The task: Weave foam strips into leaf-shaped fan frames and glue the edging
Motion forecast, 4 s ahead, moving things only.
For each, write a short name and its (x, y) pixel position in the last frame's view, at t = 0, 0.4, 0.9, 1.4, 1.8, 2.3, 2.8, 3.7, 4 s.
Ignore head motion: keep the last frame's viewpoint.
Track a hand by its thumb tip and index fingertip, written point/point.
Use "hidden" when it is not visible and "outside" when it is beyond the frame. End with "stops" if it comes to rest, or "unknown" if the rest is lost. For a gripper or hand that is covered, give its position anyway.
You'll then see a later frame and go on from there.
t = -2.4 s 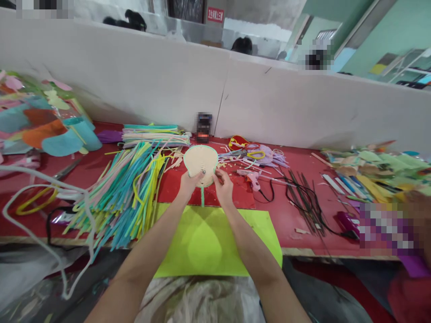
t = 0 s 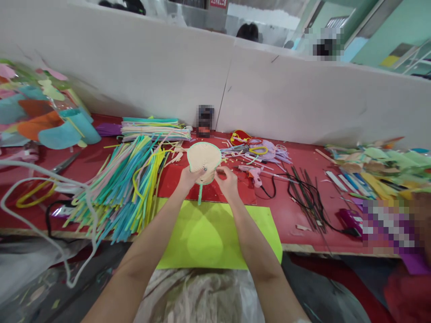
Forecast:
woven straw fan with green trim: (204, 162) (202, 161) (205, 172) (206, 188) (205, 183) (203, 183) (201, 183) stops
left hand: (206, 170)/(201, 165) (205, 169)/(201, 163) (185, 155)/(181, 145) (207, 177)/(212, 174) (207, 171)/(210, 170) (204, 171)/(207, 171) (203, 169)/(206, 169) (204, 171)/(205, 172) (203, 171)/(204, 172)
right hand: (217, 173)/(216, 171) (215, 173)/(215, 167) (221, 172)/(219, 167) (218, 180)/(215, 177) (218, 174)/(213, 172) (215, 173)/(209, 171) (214, 173)/(207, 171) stops

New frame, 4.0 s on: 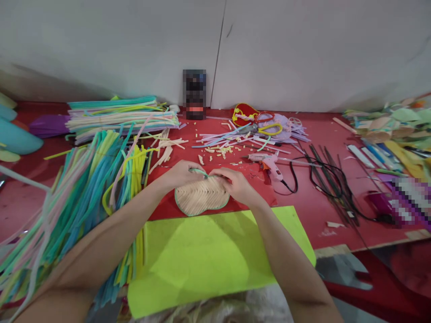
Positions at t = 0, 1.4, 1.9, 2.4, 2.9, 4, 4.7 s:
woven straw fan with green trim: (202, 195) (201, 194) (199, 196) (195, 189) (228, 113) (210, 138) (202, 159)
left hand: (205, 177)/(205, 176) (203, 175)/(203, 177) (203, 174)/(204, 176) (196, 161)/(197, 167) (181, 138)/(185, 128) (197, 155)/(197, 147) unknown
right hand: (219, 178)/(209, 177) (217, 179)/(209, 178) (215, 180)/(207, 179) (226, 191)/(226, 195) (228, 155)/(223, 157) (226, 159)/(225, 151) (226, 163)/(222, 159)

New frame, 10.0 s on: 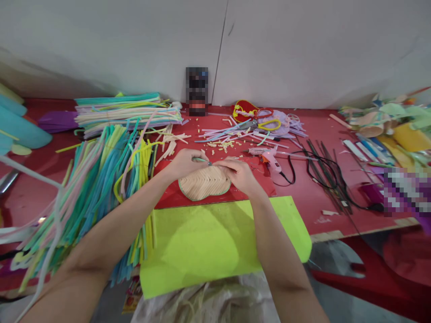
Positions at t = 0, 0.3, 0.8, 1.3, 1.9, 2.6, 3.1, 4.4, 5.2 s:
woven straw fan with green trim: (205, 182) (204, 183) (203, 182) (207, 162) (203, 132) (214, 129) (217, 132) (218, 155) (209, 146)
left hand: (208, 164)/(208, 165) (207, 164)/(207, 165) (207, 164)/(208, 164) (194, 140)/(195, 136) (188, 131)/(192, 129) (208, 157)/(209, 156) (209, 160)/(210, 156) (194, 143)/(196, 142) (187, 133)/(188, 134)
right hand: (222, 168)/(213, 166) (222, 168)/(213, 167) (222, 167)/(213, 165) (230, 158)/(230, 145) (213, 165)/(209, 163) (212, 162)/(208, 158) (220, 157)/(222, 153) (230, 159)/(227, 160) (235, 154)/(221, 156)

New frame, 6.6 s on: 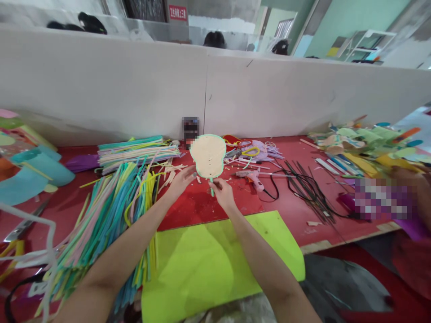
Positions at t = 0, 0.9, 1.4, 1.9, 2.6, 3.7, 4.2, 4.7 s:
woven straw fan with green trim: (209, 156) (207, 169) (209, 170) (204, 166) (206, 165) (209, 167) (211, 168) (216, 169)
left hand: (196, 176)/(196, 167) (204, 183)/(203, 181) (206, 183)/(204, 181) (202, 180)/(201, 176) (192, 174)/(196, 171) (195, 175)/(198, 173) (197, 177)/(197, 175) (200, 179)/(199, 173)
right hand: (211, 183)/(211, 185) (224, 176)/(221, 177) (221, 177)/(221, 182) (214, 180)/(214, 180) (215, 179)/(215, 180) (212, 181)/(212, 180) (212, 181)/(212, 175) (209, 181)/(211, 174)

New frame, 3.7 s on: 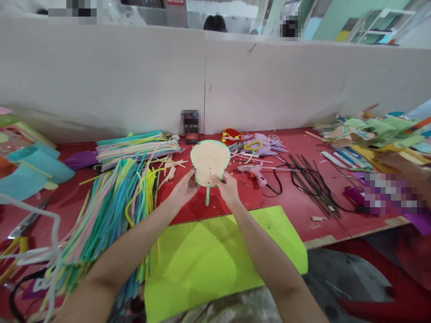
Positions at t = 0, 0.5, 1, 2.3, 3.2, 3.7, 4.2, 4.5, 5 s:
woven straw fan with green trim: (210, 162) (211, 163) (217, 165) (209, 165) (206, 165) (205, 163) (202, 163) (191, 160) (208, 145)
left hand: (196, 171)/(198, 169) (197, 173)/(197, 170) (200, 174)/(199, 168) (198, 177)/(199, 173) (195, 174)/(195, 174) (188, 172)/(192, 171) (188, 173)/(190, 171) (186, 171)/(188, 172) (177, 173)/(189, 168)
right hand: (213, 177)/(213, 175) (213, 176)/(213, 170) (210, 176)/(212, 170) (207, 176)/(208, 170) (208, 177)/(208, 170) (215, 172)/(213, 170) (212, 174)/(210, 172) (212, 173)/(208, 169) (210, 176)/(204, 178)

